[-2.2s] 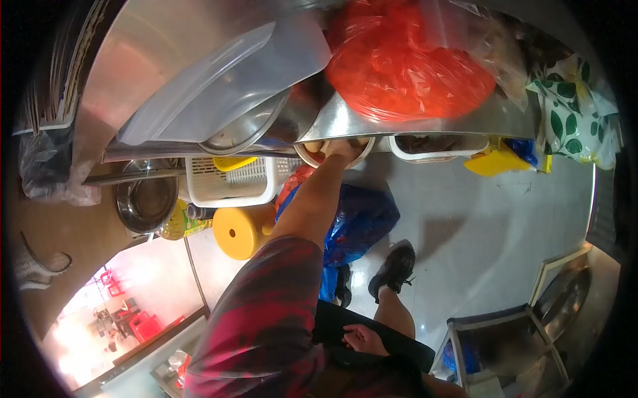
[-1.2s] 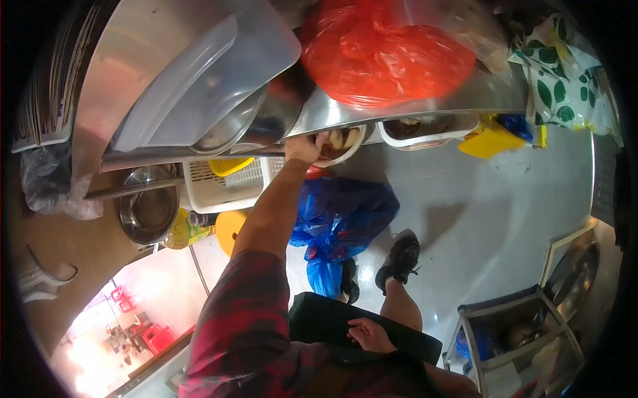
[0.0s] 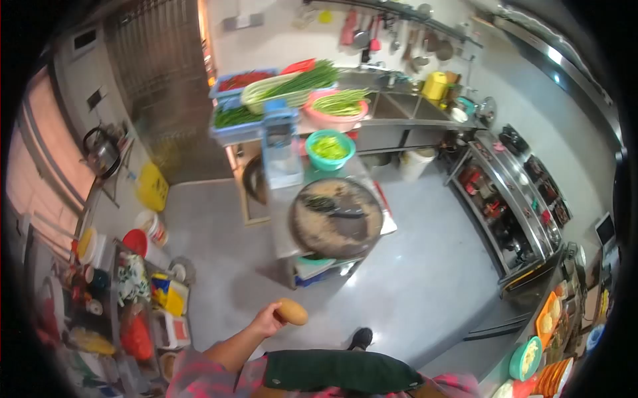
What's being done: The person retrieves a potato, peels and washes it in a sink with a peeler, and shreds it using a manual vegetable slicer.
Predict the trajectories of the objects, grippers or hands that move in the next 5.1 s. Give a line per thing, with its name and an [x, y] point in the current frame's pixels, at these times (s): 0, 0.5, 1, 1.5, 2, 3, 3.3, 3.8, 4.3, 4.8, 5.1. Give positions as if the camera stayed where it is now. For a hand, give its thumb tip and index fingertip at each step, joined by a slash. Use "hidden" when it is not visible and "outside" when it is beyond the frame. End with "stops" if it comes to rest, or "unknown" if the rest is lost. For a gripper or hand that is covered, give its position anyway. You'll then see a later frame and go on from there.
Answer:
potato: [292, 311] [410, 224] [430, 152] [420, 122] [403, 111] [413, 101] [420, 82] [421, 87] [414, 112] stops
black-handled vegetable peeler: hidden hidden hidden hidden [379, 22] [401, 48] [439, 93] [447, 106] [415, 105] stops
left hand: [279, 303]/[283, 301] [400, 213]/[410, 219] [428, 144]/[430, 149] [416, 116]/[417, 120] [398, 105]/[400, 109] [414, 99]/[408, 100] [424, 84]/[418, 82] [423, 86]/[418, 87] [409, 108]/[414, 110] stops
right hand: [380, 367]/[382, 363] [470, 284]/[470, 280] [480, 223]/[479, 224] [450, 117]/[449, 117] [413, 80]/[413, 76] [409, 51]/[407, 50] [436, 91]/[436, 91] [445, 109]/[444, 109] [414, 104]/[414, 104] stops

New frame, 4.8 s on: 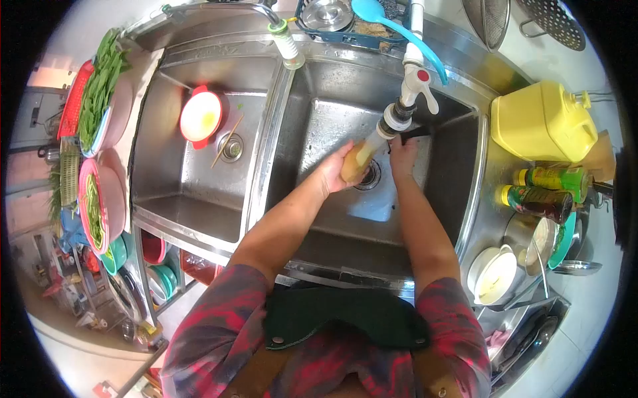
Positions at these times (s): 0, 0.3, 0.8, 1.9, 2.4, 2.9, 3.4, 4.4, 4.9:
potato: [355, 163] [364, 162] [367, 163] [366, 160] [373, 155] [364, 162] [365, 159] [366, 159] [364, 166]
black-handled vegetable peeler: [410, 134] [413, 133] [419, 152] [417, 135] [426, 147] [398, 151] [413, 127] [415, 150] [392, 146]
left hand: [350, 140]/[366, 149] [358, 141]/[373, 151] [364, 140]/[381, 151] [363, 136]/[382, 148] [371, 137]/[384, 144] [365, 141]/[376, 147] [360, 142]/[372, 153] [363, 133]/[382, 146] [362, 134]/[381, 144]
right hand: [393, 131]/[389, 132] [398, 129]/[396, 134] [406, 144]/[402, 148] [404, 129]/[403, 133] [412, 140]/[410, 143] [392, 144]/[391, 148] [399, 128]/[397, 132] [398, 144]/[395, 148] [378, 145]/[379, 147]

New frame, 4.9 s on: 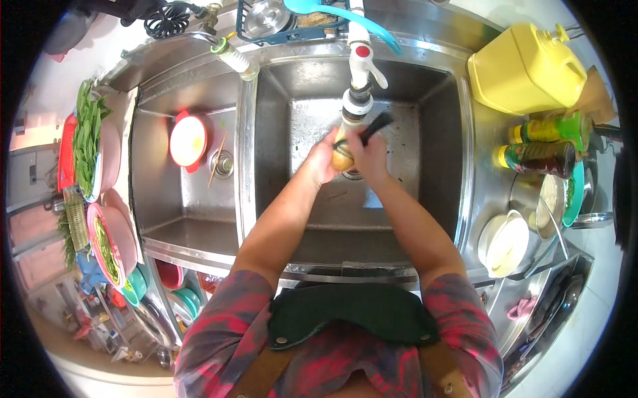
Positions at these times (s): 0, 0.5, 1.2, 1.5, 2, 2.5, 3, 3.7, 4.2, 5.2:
potato: [343, 157] [340, 152] [353, 157] [348, 152] [342, 147] [344, 148] [340, 146] [342, 144] [349, 148] [370, 160]
black-handled vegetable peeler: [368, 130] [388, 111] [387, 133] [384, 126] [393, 126] [386, 116] [377, 115] [382, 119] [389, 121] [375, 155]
left hand: [334, 125]/[356, 131] [330, 131]/[352, 139] [361, 168]/[366, 141] [354, 170]/[350, 143] [341, 155]/[336, 135] [341, 153]/[339, 137] [338, 150]/[335, 135] [351, 154]/[337, 135] [353, 162]/[342, 140] [371, 166]/[378, 154]
right hand: [351, 133]/[355, 135] [369, 113]/[367, 118] [377, 129]/[374, 133] [367, 124]/[367, 131] [373, 124]/[372, 129] [369, 115]/[368, 123] [363, 118]/[361, 124] [366, 115]/[368, 124] [377, 114]/[371, 115] [441, 269]/[459, 259]

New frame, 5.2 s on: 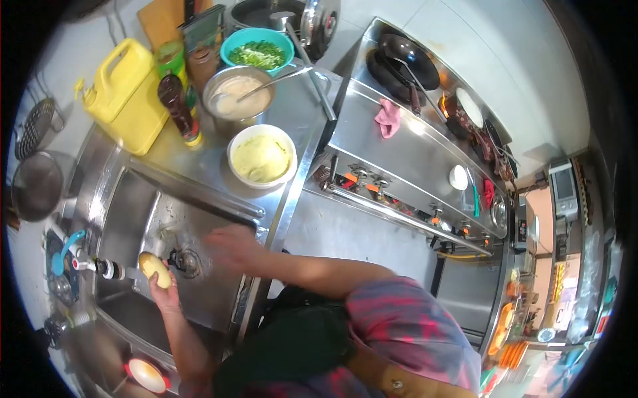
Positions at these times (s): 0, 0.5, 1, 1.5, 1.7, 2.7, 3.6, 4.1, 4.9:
potato: [155, 270] [150, 267] [150, 262] [152, 263] [152, 264] [154, 265] [150, 291] stops
black-handled vegetable peeler: [175, 261] [175, 261] [175, 261] [175, 261] [175, 261] [175, 261] [148, 279] [150, 232] [155, 229]
left hand: [155, 272]/[155, 260] [141, 261]/[144, 258] [141, 256]/[145, 254] [144, 257]/[146, 256] [144, 258]/[147, 256] [146, 260]/[148, 257] [157, 298]/[150, 282] [159, 292]/[156, 285] [150, 294]/[144, 283]
right hand: [218, 256]/[209, 239] [431, 222]/[441, 218] [431, 221]/[439, 215] [431, 220]/[439, 216] [431, 220]/[439, 216] [431, 221]/[439, 217] [165, 293]/[151, 285] [137, 261]/[137, 254] [138, 255]/[140, 249]

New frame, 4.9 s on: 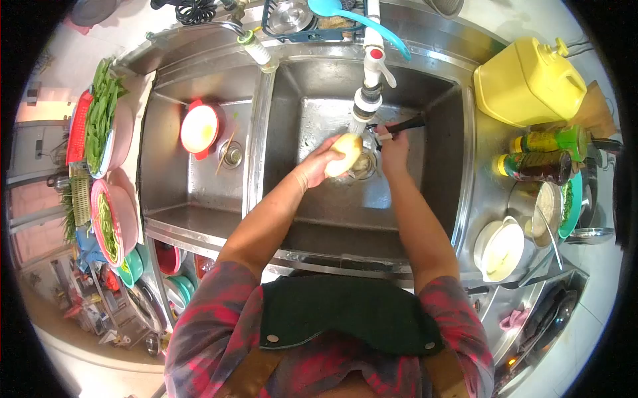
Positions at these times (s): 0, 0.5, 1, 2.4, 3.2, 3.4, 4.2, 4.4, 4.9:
potato: [344, 154] [347, 152] [354, 149] [356, 150] [352, 150] [350, 148] [344, 153] [351, 165] [352, 151]
black-handled vegetable peeler: [398, 127] [394, 127] [392, 125] [406, 128] [415, 134] [412, 141] [403, 127] [392, 122] [396, 126]
left hand: [342, 155]/[346, 137] [352, 157]/[352, 138] [364, 153]/[355, 137] [356, 169]/[360, 137] [362, 149]/[360, 135] [356, 138]/[363, 144] [347, 158]/[355, 153] [349, 171]/[362, 169] [362, 165]/[360, 143]
right hand: [379, 126]/[386, 126] [370, 131]/[378, 129] [378, 120]/[376, 128] [395, 125]/[393, 130] [407, 126]/[405, 130] [399, 132]/[399, 137] [385, 124]/[380, 134] [377, 123]/[373, 128] [377, 125]/[372, 134]

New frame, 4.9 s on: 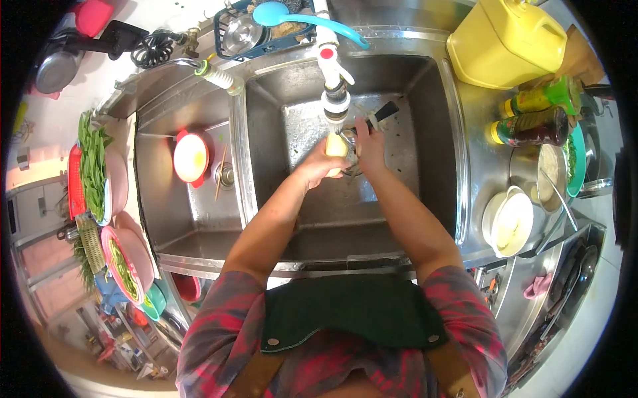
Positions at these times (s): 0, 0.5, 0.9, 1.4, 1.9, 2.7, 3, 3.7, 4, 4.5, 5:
potato: [336, 152] [334, 161] [339, 154] [333, 146] [333, 143] [347, 129] [345, 143] [208, 217] [245, 213] [347, 133] [330, 133]
black-handled vegetable peeler: [378, 116] [364, 129] [381, 116] [364, 113] [368, 132] [402, 125] [299, 97] hidden hidden hidden hidden
white tap lever with red cap: [334, 63] [334, 63] [334, 63] [334, 63] [334, 63] [334, 63] [334, 63] [334, 63] [334, 63] [325, 60] [321, 60]
left hand: [348, 165]/[342, 143] [342, 177]/[346, 154] [341, 169]/[336, 140] [338, 153]/[333, 133] [323, 120]/[342, 126] [341, 121]/[349, 120] [349, 163]/[344, 130] [200, 209]/[206, 205] [238, 207]/[240, 199] [336, 153]/[338, 115] [302, 152]/[313, 117]
right hand: [355, 121]/[353, 131] [349, 131]/[347, 132] [361, 119]/[360, 128] [353, 118]/[352, 123] [364, 143]/[362, 143] [395, 125]/[400, 124] [302, 140]/[302, 122] unknown

